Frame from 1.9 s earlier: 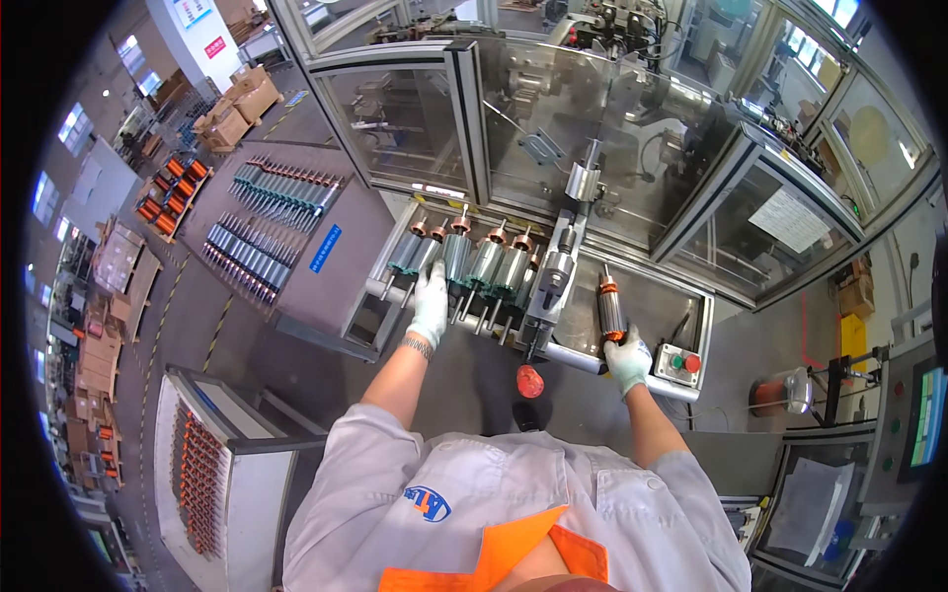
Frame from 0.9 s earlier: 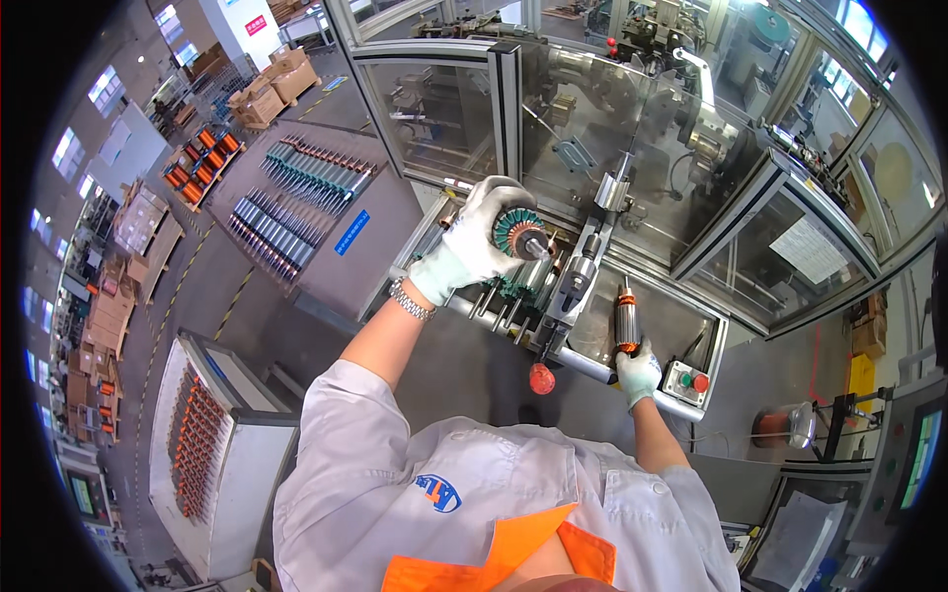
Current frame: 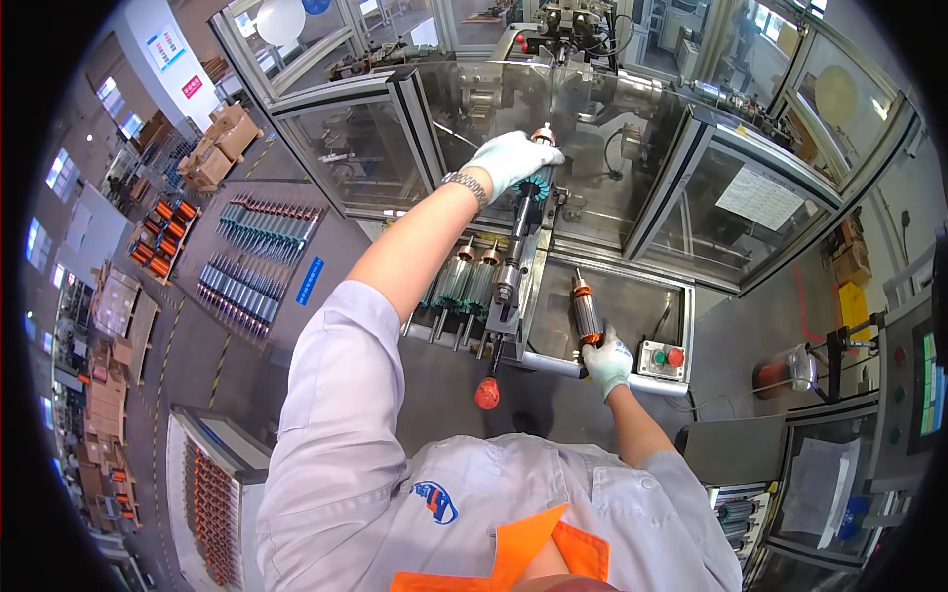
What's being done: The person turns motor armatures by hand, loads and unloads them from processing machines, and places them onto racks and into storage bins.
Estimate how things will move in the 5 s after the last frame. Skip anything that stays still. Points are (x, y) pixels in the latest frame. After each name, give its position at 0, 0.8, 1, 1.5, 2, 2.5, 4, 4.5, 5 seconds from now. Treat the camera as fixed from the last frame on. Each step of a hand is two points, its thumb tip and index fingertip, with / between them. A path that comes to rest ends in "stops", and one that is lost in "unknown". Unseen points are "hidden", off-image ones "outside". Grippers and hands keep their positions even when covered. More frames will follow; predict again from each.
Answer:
copper-wound armature: (587, 314) (589, 315) (594, 308) (543, 353) (476, 407) (399, 462) (177, 590) (179, 588) outside
left hand: (559, 155)/(533, 157) (525, 181)/(518, 142) (472, 238)/(477, 190) (267, 463)/(281, 406) (224, 591)/(221, 553) (233, 588)/(223, 554) outside/(169, 579) outside/(171, 574) outside/(163, 581)
right hand: (589, 346)/(604, 324) (593, 346)/(612, 324) (601, 333)/(619, 317) (560, 361)/(558, 339) (505, 416)/(502, 391) (404, 476)/(397, 460) (168, 568)/outside (175, 581)/(196, 590) (165, 574)/outside

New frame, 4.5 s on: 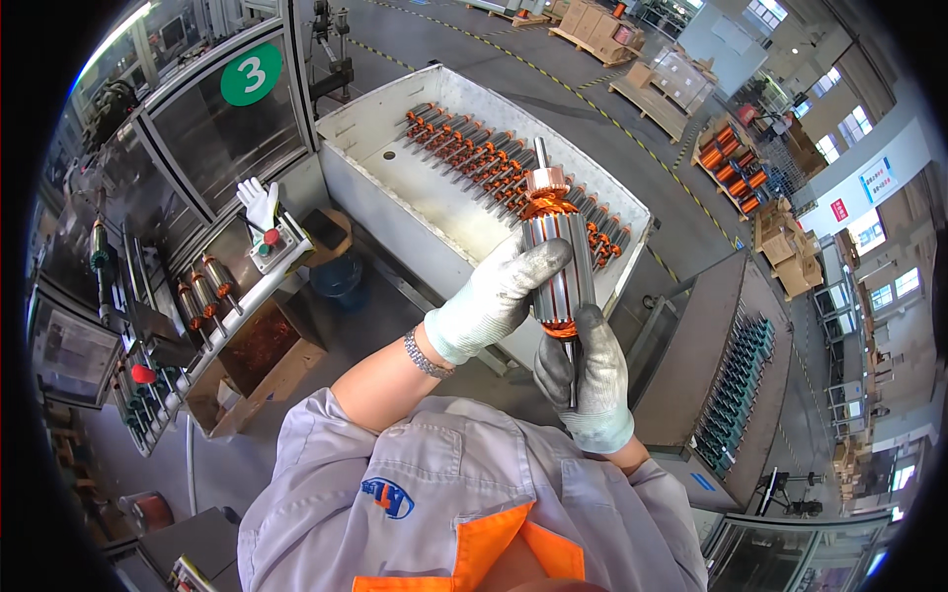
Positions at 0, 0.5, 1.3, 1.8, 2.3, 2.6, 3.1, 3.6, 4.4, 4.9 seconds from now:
copper-wound armature: (558, 263) (563, 244) (450, 221) (394, 213) (415, 197) (473, 178) (611, 236) (618, 239) hidden hidden
copper-wound armature: (218, 275) (218, 275) (218, 275) (218, 275) (218, 275) (218, 275) (218, 275) (218, 275) (229, 265) (317, 134)
left hand: (552, 241)/(576, 231) (516, 218)/(581, 207) (424, 208)/(477, 190) (381, 212)/(403, 163) (401, 168)/(439, 168) (462, 156)/(480, 159) (429, 177)/(438, 173) (273, 246)/(264, 251) (241, 258)/(238, 271) (311, 121)/(327, 114)
right hand: (596, 302)/(546, 325) (617, 274)/(537, 304) (503, 269)/(440, 308) (413, 256)/(416, 243) (456, 213)/(388, 252) (461, 213)/(455, 223) (590, 249)/(595, 251) (610, 247)/(601, 249) (489, 227)/(502, 210) (311, 178)/(331, 150)

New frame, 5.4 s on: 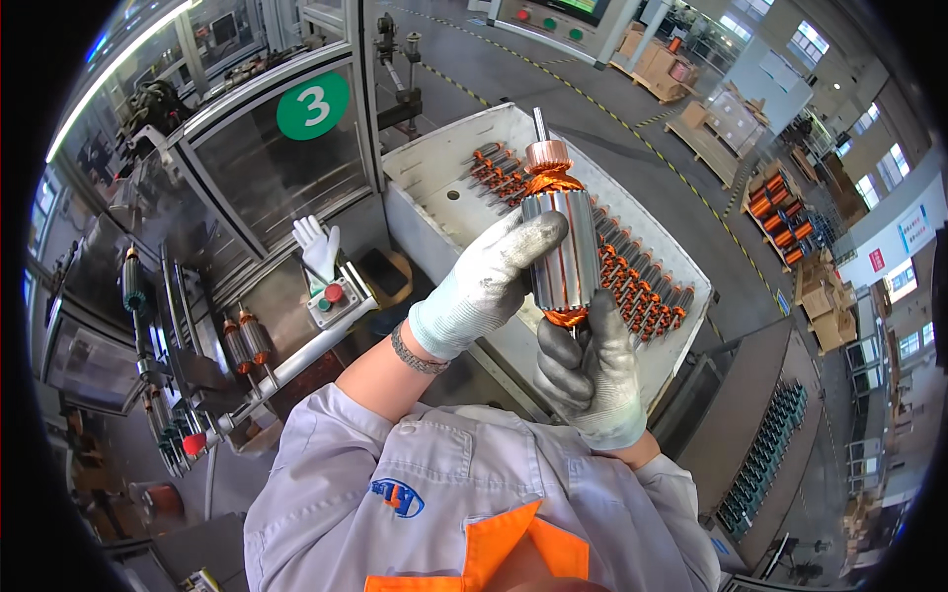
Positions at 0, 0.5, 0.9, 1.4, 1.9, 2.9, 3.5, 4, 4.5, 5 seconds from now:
copper-wound armature: (561, 249) (589, 257) (569, 258) (581, 259) (551, 268) (548, 259) (642, 248) (668, 305) (663, 301) hidden
copper-wound armature: (255, 337) (255, 337) (255, 337) (255, 337) (255, 337) (255, 337) (255, 337) (255, 337) (255, 337) (271, 321)
left hand: (547, 220)/(574, 205) (554, 248)/(602, 217) (572, 242)/(590, 221) (540, 233)/(599, 219) (521, 269)/(582, 229) (544, 244)/(564, 228) (635, 215)/(646, 222) (375, 270)/(373, 262) (264, 347)/(231, 343) (283, 319)/(269, 326)
right hand: (611, 287)/(546, 297) (630, 284)/(553, 315) (609, 296)/(549, 312) (632, 286)/(551, 334) (571, 308)/(554, 371) (584, 289)/(528, 291) (622, 275)/(626, 280) (649, 306)/(647, 309) (647, 304)/(658, 302) (531, 292)/(540, 277)

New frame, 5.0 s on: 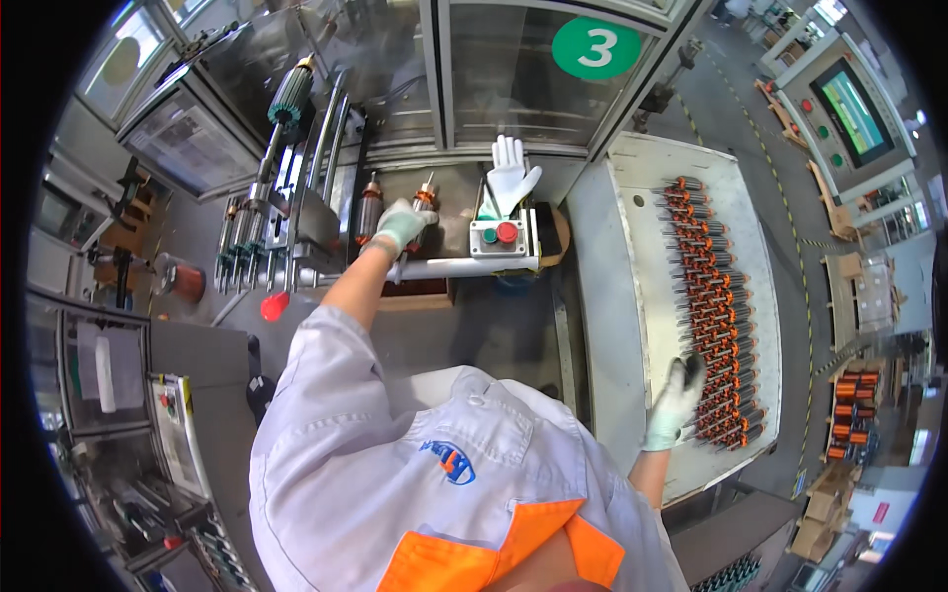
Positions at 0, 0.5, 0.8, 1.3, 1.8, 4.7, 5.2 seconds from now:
copper-wound armature: (419, 212) (656, 282) (746, 355) (782, 400) (804, 426) (740, 431) hidden
copper-wound armature: (369, 213) (369, 213) (369, 213) (369, 213) (369, 213) (369, 213) (390, 212)
left hand: (433, 217)/(412, 213) (664, 256)/(673, 245) (746, 319)/(761, 311) (797, 368)/(796, 355) (803, 391)/(818, 386) (392, 229)/(361, 206) (400, 221)/(376, 207)
right hand: (679, 361)/(691, 351) (627, 337)/(646, 305) (738, 407)/(706, 380) (773, 442)/(735, 411) (788, 444)/(748, 447) (721, 399)/(716, 391) (712, 377)/(716, 367)

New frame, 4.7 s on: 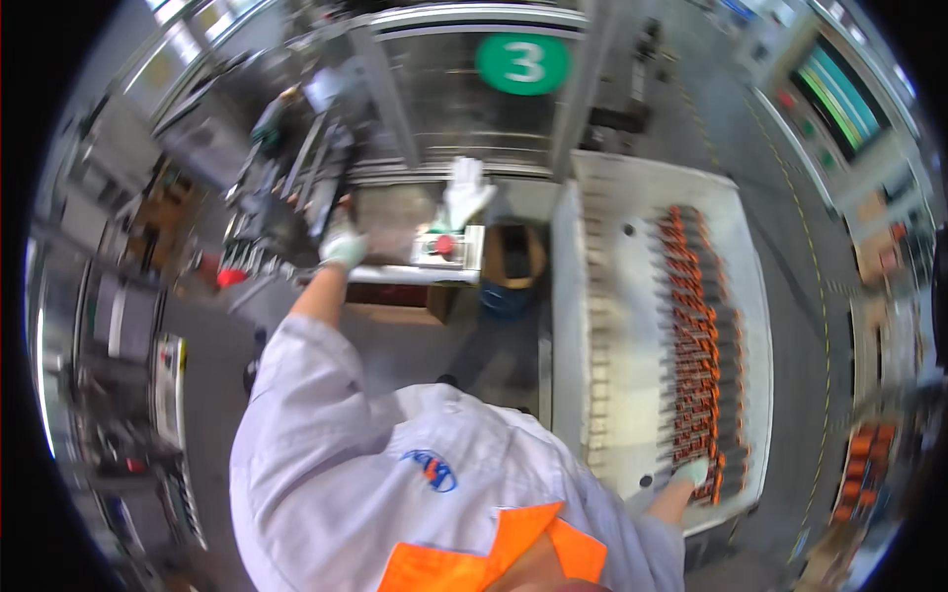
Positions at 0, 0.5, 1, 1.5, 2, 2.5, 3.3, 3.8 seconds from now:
copper-wound armature: (345, 218) (358, 234) (463, 242) (597, 349) (633, 407) (660, 445) (669, 389) (690, 403)
left hand: (343, 248)/(321, 227) (354, 241)/(337, 229) (409, 219)/(442, 217) (526, 329)/(627, 323) (608, 408)/(685, 388) (618, 429)/(716, 429) (667, 413)/(717, 387) (698, 426)/(741, 379)
right hand: (707, 434)/(703, 425) (644, 405)/(658, 394) (401, 309)/(454, 270) (564, 447)/(540, 413) (611, 498)/(570, 450) (666, 516)/(551, 502) (664, 483)/(634, 440) (680, 469)/(669, 420)

